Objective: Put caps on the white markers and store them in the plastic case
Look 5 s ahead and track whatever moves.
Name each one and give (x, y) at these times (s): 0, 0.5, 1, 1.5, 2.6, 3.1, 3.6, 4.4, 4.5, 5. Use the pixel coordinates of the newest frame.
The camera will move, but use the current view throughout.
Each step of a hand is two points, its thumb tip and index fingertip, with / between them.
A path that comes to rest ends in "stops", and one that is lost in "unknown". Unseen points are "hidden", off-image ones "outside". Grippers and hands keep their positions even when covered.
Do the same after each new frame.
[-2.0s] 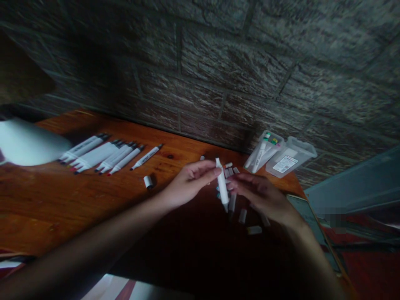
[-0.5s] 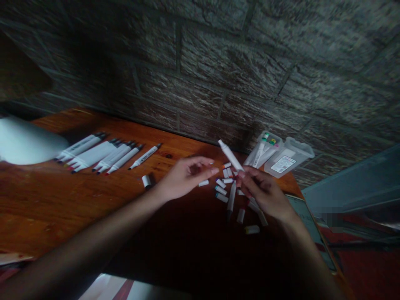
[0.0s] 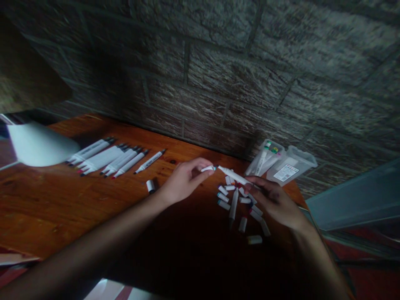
white marker with green ends: (236, 177) (231, 189) (223, 194) (224, 192) (232, 179) (233, 178) (254, 164) (262, 160) stops
white marker with orange ends: (234, 207) (234, 207) (234, 207) (234, 207) (234, 207) (234, 207) (234, 207) (234, 207) (234, 207) (246, 197)
white cap with green end: (208, 168) hidden hidden hidden (205, 182) (207, 181) (227, 167) hidden hidden hidden
second white cap with green end: hidden (257, 195) (242, 202) hidden (257, 177) (260, 176) (286, 161) hidden hidden hidden
left hand: (213, 172)/(214, 169) (220, 190)/(223, 189) (212, 176)/(199, 196) (218, 181)/(216, 189) (221, 188)/(220, 179) (221, 187)/(221, 178) (221, 177)/(222, 168) (229, 177)/(225, 178) (219, 170)/(214, 174) (219, 167)/(214, 177)
right hand: (247, 188)/(239, 184) (237, 197)/(232, 192) (221, 203)/(217, 197) (240, 180)/(229, 183) (250, 180)/(252, 168) (252, 180)/(256, 170) (278, 164)/(279, 156) (287, 156)/(280, 153) (254, 182)/(250, 183) (238, 201)/(242, 199)

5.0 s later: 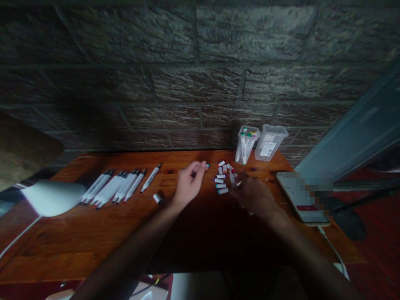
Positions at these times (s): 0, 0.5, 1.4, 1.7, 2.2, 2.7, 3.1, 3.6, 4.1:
white marker with orange ends: (233, 180) (214, 178) (217, 184) (233, 166) (239, 158) (249, 153) (246, 157) (263, 163) (258, 175)
white cap with teal end: (221, 186) (221, 186) (221, 186) (221, 186) (221, 186) (221, 186) (221, 181) (221, 175) (221, 178)
left hand: (206, 164)/(206, 173) (212, 169)/(215, 171) (215, 172)/(213, 178) (215, 169)/(218, 177) (212, 171)/(208, 182) (222, 185)/(221, 184) (225, 193)/(226, 192) (220, 180)/(223, 176) (221, 184)/(223, 177)
right hand: (232, 186)/(236, 182) (218, 182)/(227, 181) (219, 187)/(227, 184) (232, 168)/(236, 166) (239, 161)/(237, 157) (243, 160)/(245, 160) (242, 161)/(243, 159) (249, 159)/(244, 164) (232, 175)/(232, 174)

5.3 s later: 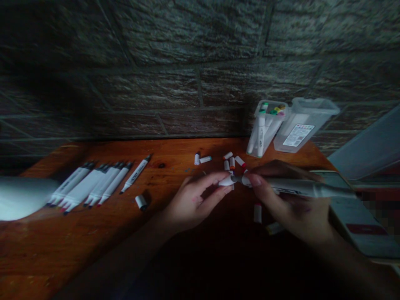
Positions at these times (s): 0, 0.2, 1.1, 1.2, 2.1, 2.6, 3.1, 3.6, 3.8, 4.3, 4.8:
white marker with orange ends: (294, 187) (304, 172) (317, 151) (314, 148) (313, 144) (282, 154) (265, 171) (261, 175) (263, 184) (229, 156) (202, 141)
white cap with orange end: (232, 163) (232, 163) (232, 163) (232, 163) (244, 159) (234, 170) (237, 179) (225, 182) (228, 188) hidden hidden
left hand: (227, 189)/(233, 179) (230, 195)/(237, 184) (231, 199)/(236, 193) (232, 199)/(235, 191) (245, 164)/(240, 166) (236, 178)/(238, 172) (236, 187)/(240, 178) (210, 163)/(227, 170) (226, 169)/(220, 202) (203, 153)/(202, 183) (182, 141)/(189, 163)
right hand: (248, 182)/(247, 181) (259, 165)/(257, 159) (283, 143)/(273, 154) (282, 140)/(274, 156) (299, 131)/(284, 148) (259, 151)/(257, 166) (259, 154)/(257, 174) (259, 160)/(260, 178) (251, 169)/(245, 180) (232, 168)/(229, 173) (234, 155)/(226, 159)

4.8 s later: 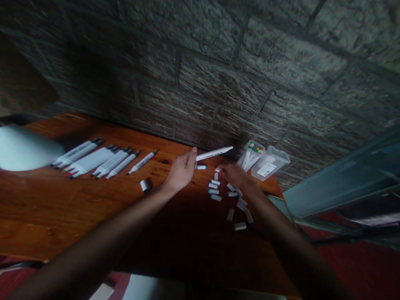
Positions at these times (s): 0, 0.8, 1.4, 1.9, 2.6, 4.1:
white marker with orange ends: (209, 154) (220, 164) (227, 177) (229, 185) (234, 170) (277, 141)
white cap with orange end: hidden hidden (205, 176) (206, 184) (212, 167) (285, 118)
white cap with orange end: (217, 170) (250, 165) (250, 176) (253, 175) (258, 173) (270, 165)
left hand: (197, 150)/(195, 167) (204, 160)/(201, 170) (216, 176)/(211, 181) (220, 182)/(214, 190) (217, 171)/(216, 167) (217, 166)/(215, 173)
right hand: (223, 171)/(216, 172) (251, 168)/(252, 163) (247, 173)/(248, 184) unknown

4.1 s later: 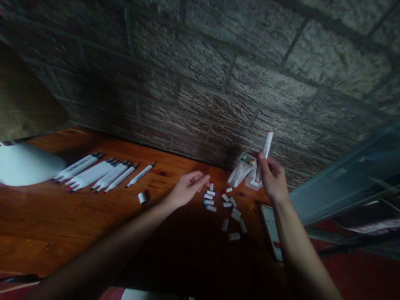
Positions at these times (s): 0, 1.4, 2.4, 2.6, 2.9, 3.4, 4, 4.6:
white marker with gray tips: (141, 174) hidden (196, 180) (195, 181) (197, 187) (199, 192) (207, 199) (241, 189)
white cap with dark end: (142, 198) (142, 198) (142, 198) (142, 198) (142, 198) (142, 198) (142, 198) (158, 190)
left hand: (211, 179)/(210, 185) (164, 165)/(162, 161) (194, 173)/(191, 171) (195, 174)/(192, 173) (201, 187)/(196, 183) (204, 194)/(199, 188) (207, 194)/(205, 191) (163, 192)/(154, 198)
right hand: (257, 157)/(250, 159) (237, 185)/(233, 193) (211, 213)/(210, 213) (213, 211)/(212, 212) (214, 210)/(212, 211) (209, 206)/(210, 208) (209, 206)/(215, 206) (236, 191)/(233, 191)

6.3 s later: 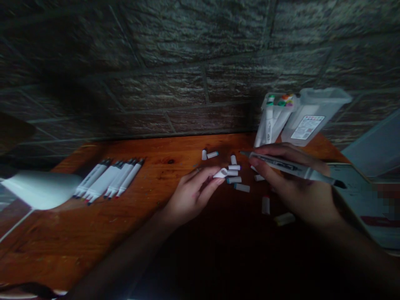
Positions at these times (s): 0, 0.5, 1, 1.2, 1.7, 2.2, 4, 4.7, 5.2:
white marker with gray tips: (292, 169) (293, 152) (298, 146) (297, 146) (288, 151) (269, 165) (243, 184) (213, 142) (222, 154)
white cap with dark end: (221, 173) (212, 174) stops
white cap with gray end: (232, 173) (232, 173) (232, 173) (230, 172) (236, 168) (232, 168) (213, 194) hidden hidden
white cap with gray end: (234, 167) (234, 167) (234, 167) (234, 167) (234, 167) (234, 167) (234, 167) (232, 167) (263, 143)
left hand: (220, 182)/(224, 173) (215, 179)/(216, 174) (230, 174)/(231, 174) (231, 174)/(231, 174) (234, 176)/(239, 167) (234, 178)/(234, 166) (202, 147)/(222, 163) (210, 154)/(211, 148) (219, 160)/(222, 159)
right hand: (254, 164)/(254, 155) (266, 146)/(265, 145) (276, 137)/(273, 144) (279, 136)/(271, 148) (269, 143)/(266, 160) (260, 149)/(254, 167) (235, 162)/(236, 179) (238, 167)/(235, 166) (271, 150)/(266, 142)

